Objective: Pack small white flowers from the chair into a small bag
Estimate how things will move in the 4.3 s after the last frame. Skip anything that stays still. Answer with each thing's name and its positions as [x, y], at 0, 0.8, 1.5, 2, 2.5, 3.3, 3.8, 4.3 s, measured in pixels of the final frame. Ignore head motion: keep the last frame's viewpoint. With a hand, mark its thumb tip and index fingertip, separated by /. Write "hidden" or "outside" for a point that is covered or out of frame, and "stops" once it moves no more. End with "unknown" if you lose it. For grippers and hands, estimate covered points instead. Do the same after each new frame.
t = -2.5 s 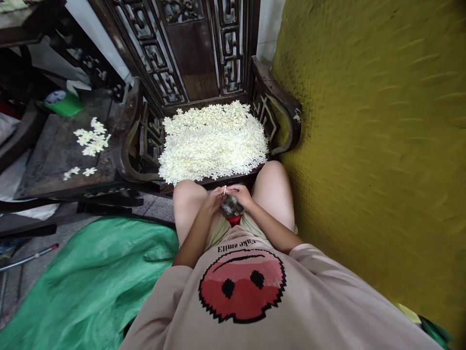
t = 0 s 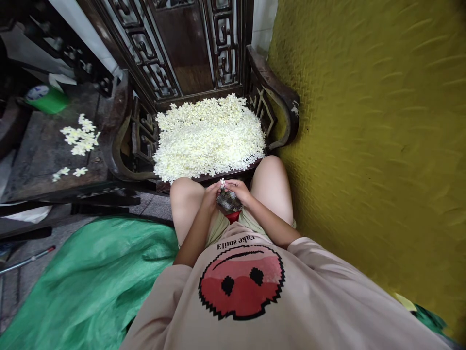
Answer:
left hand: [222, 182]/[222, 184] [221, 181]/[222, 186] [223, 183]/[223, 184] [224, 184]/[224, 184] [224, 184]/[224, 184] [224, 186]/[223, 189] [213, 179]/[212, 186] [222, 182]/[220, 188]
right hand: [224, 185]/[222, 183] [224, 184]/[222, 183] [225, 184]/[222, 182] [225, 183]/[223, 183] [225, 183]/[223, 183] [225, 186]/[226, 187] [234, 178]/[236, 182] unknown

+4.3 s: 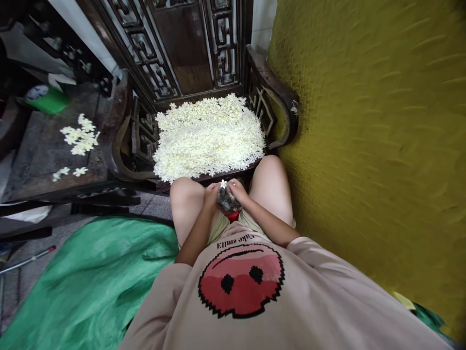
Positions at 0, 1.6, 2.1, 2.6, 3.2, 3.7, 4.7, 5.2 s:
small white flower: hidden [234, 185] [239, 177] [235, 151] [235, 183] stops
left hand: [222, 181]/[220, 187] [223, 185]/[223, 185] [211, 182]/[213, 183] [220, 184]/[220, 186] stops

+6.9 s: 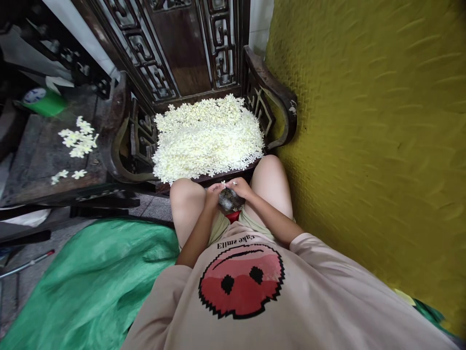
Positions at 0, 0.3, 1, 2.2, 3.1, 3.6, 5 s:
small white flower: [224, 184] [210, 179] [225, 183] [224, 185] [225, 186] [220, 181] hidden
left hand: [226, 185]/[223, 186] [213, 180]/[213, 184] [223, 183]/[221, 186] [225, 183]/[221, 189] [227, 185]/[222, 189] [221, 180]/[217, 185] [233, 191]/[230, 192]
right hand: [223, 185]/[224, 188] [230, 178]/[229, 181] [230, 176]/[230, 173] [225, 184]/[223, 186] [226, 185]/[226, 186] [233, 180]/[232, 182] unknown

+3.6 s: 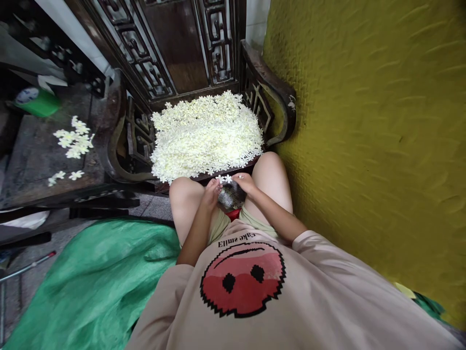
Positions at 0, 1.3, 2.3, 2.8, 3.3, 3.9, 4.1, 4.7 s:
left hand: [220, 178]/[217, 184] [232, 189]/[230, 190] [217, 181]/[217, 183] [220, 179]/[218, 182] stops

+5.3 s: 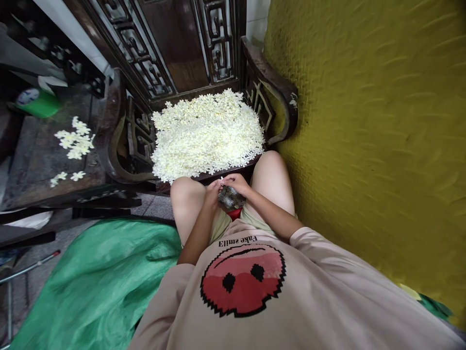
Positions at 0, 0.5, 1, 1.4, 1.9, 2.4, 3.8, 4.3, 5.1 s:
left hand: [222, 179]/[221, 182] [219, 176]/[219, 182] [218, 178]/[216, 180] [219, 179]/[212, 179] [220, 179]/[213, 180] [217, 177]/[214, 180] [215, 177]/[215, 180] [220, 181]/[220, 184] [231, 188]/[233, 186]
right hand: [220, 182]/[222, 183] [226, 175]/[227, 179] [231, 171]/[233, 173] [229, 179]/[229, 178] [221, 177]/[222, 178] [221, 178]/[223, 180] [221, 175]/[224, 178] [227, 127]/[228, 134] [233, 169]/[223, 183]

